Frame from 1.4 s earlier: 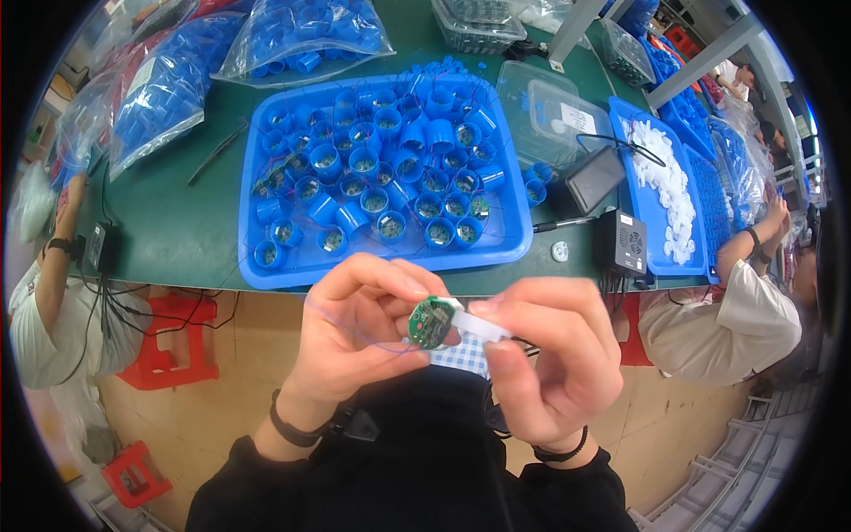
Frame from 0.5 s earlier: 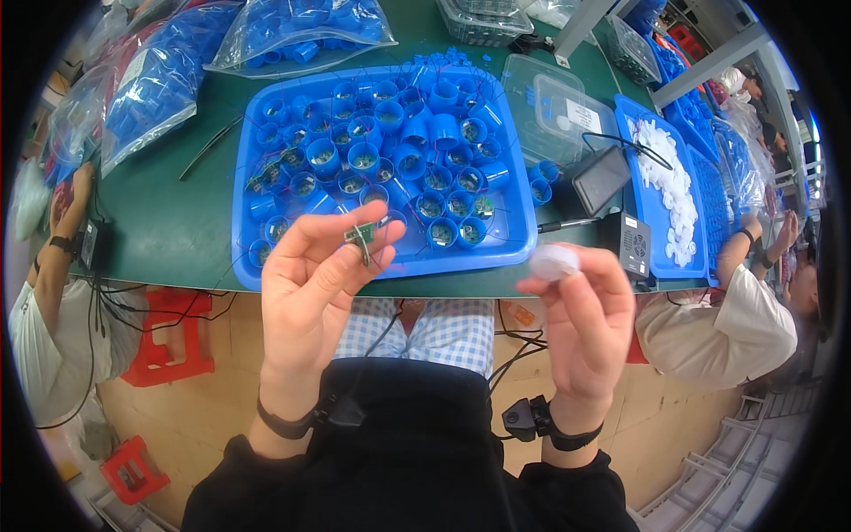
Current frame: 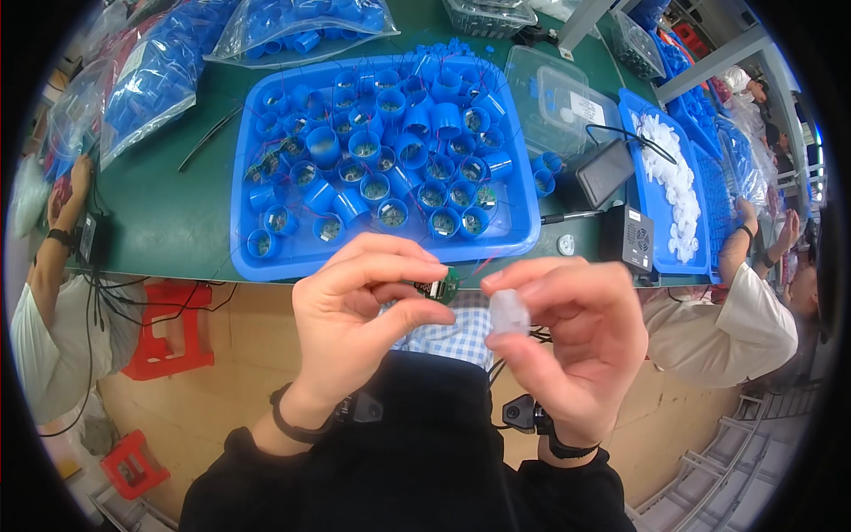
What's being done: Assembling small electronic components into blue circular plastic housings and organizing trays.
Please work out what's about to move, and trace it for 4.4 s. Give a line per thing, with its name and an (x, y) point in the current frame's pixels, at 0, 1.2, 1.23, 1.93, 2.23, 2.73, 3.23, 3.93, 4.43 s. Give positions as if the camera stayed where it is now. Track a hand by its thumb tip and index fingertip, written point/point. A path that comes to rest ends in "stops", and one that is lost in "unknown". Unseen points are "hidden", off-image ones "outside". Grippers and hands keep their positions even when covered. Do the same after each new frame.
round green circuit board with wires: (440, 286) (439, 322) (440, 323) (405, 294) (458, 215) (522, 259) (539, 262) (597, 237) (555, 302)
white plastic cap: (508, 314) (462, 324) (464, 325) (416, 298) (465, 238) (524, 276) (542, 284) (592, 274) (547, 338)
blue cylindrical plastic housing: hidden hidden hidden hidden hidden hidden (411, 19) (511, 280) (499, 319)
left hand: (433, 306)/(437, 267) (435, 342)/(440, 292) (434, 341)/(438, 293) (393, 304)/(401, 273) (382, 104)/(377, 103) (303, 44)/(296, 30) (399, 45)/outside (495, 302)/(517, 223) (526, 360)/(492, 296)
right hand: (502, 335)/(526, 290) (470, 342)/(470, 290) (470, 343)/(468, 291) (428, 291)/(426, 263) (478, 236)/(474, 226) (533, 280)/(534, 263) (547, 287)/(550, 265) (593, 307)/(610, 259) (505, 378)/(582, 349)

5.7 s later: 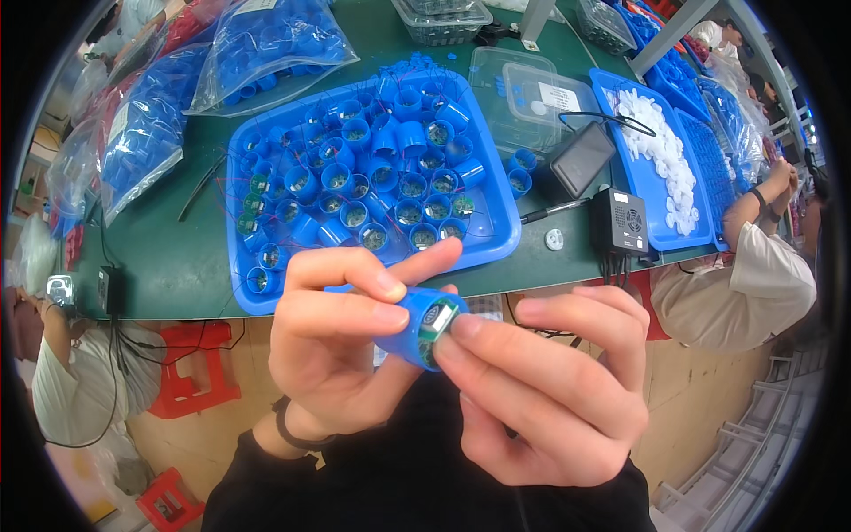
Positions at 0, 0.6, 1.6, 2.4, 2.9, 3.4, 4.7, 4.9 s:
round green circuit board with wires: (440, 326) hidden hidden (474, 288) (477, 285) hidden (477, 283) hidden
blue cylindrical plastic housing: (418, 327) (492, 328) (481, 292) (474, 288) (478, 285) (475, 289) (478, 283) (486, 296)
slim black and silver tool: (553, 210) (553, 210) (553, 210) (556, 196) (550, 246) (531, 266) (537, 268) (521, 286)
left hand: (452, 337)/(392, 307) (494, 351)/(471, 296) (477, 318)/(483, 257) (473, 303)/(462, 276) (476, 300)/(461, 272) (477, 303)/(459, 276) (476, 301)/(461, 273) (497, 316)/(470, 284)
right hand: (495, 379)/(457, 348) (506, 374)/(496, 320) (499, 372)/(499, 307) (560, 205)/(559, 184) (535, 214)/(543, 275) (508, 239)/(512, 289) (540, 229)/(540, 278) (585, 226)/(575, 277)

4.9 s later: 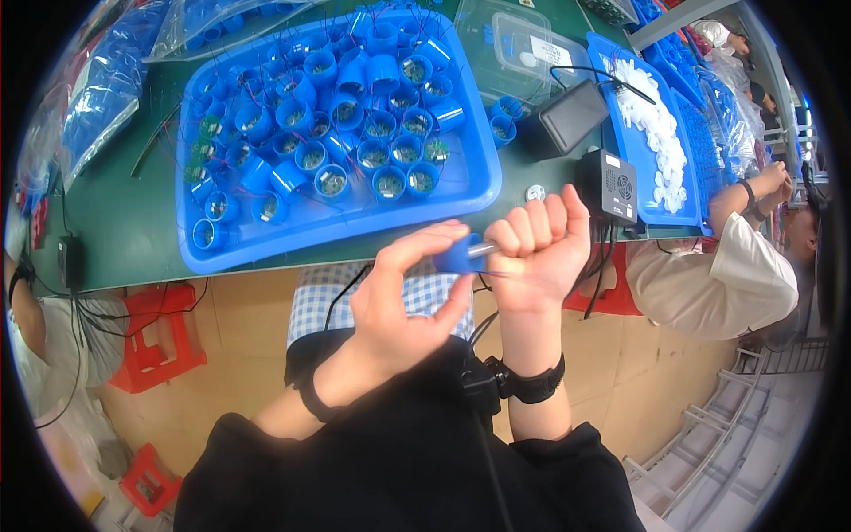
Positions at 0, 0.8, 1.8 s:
blue cylindrical plastic housing: (459, 254) (590, 354) (542, 322)
slim black and silver tool: (499, 246) hidden (605, 307)
left hand: (470, 278)/(442, 238) (565, 338)/(593, 284) (548, 341)/(556, 267)
right hand: (573, 187)/(558, 241) (601, 223)/(592, 298) (647, 234)/(620, 315)

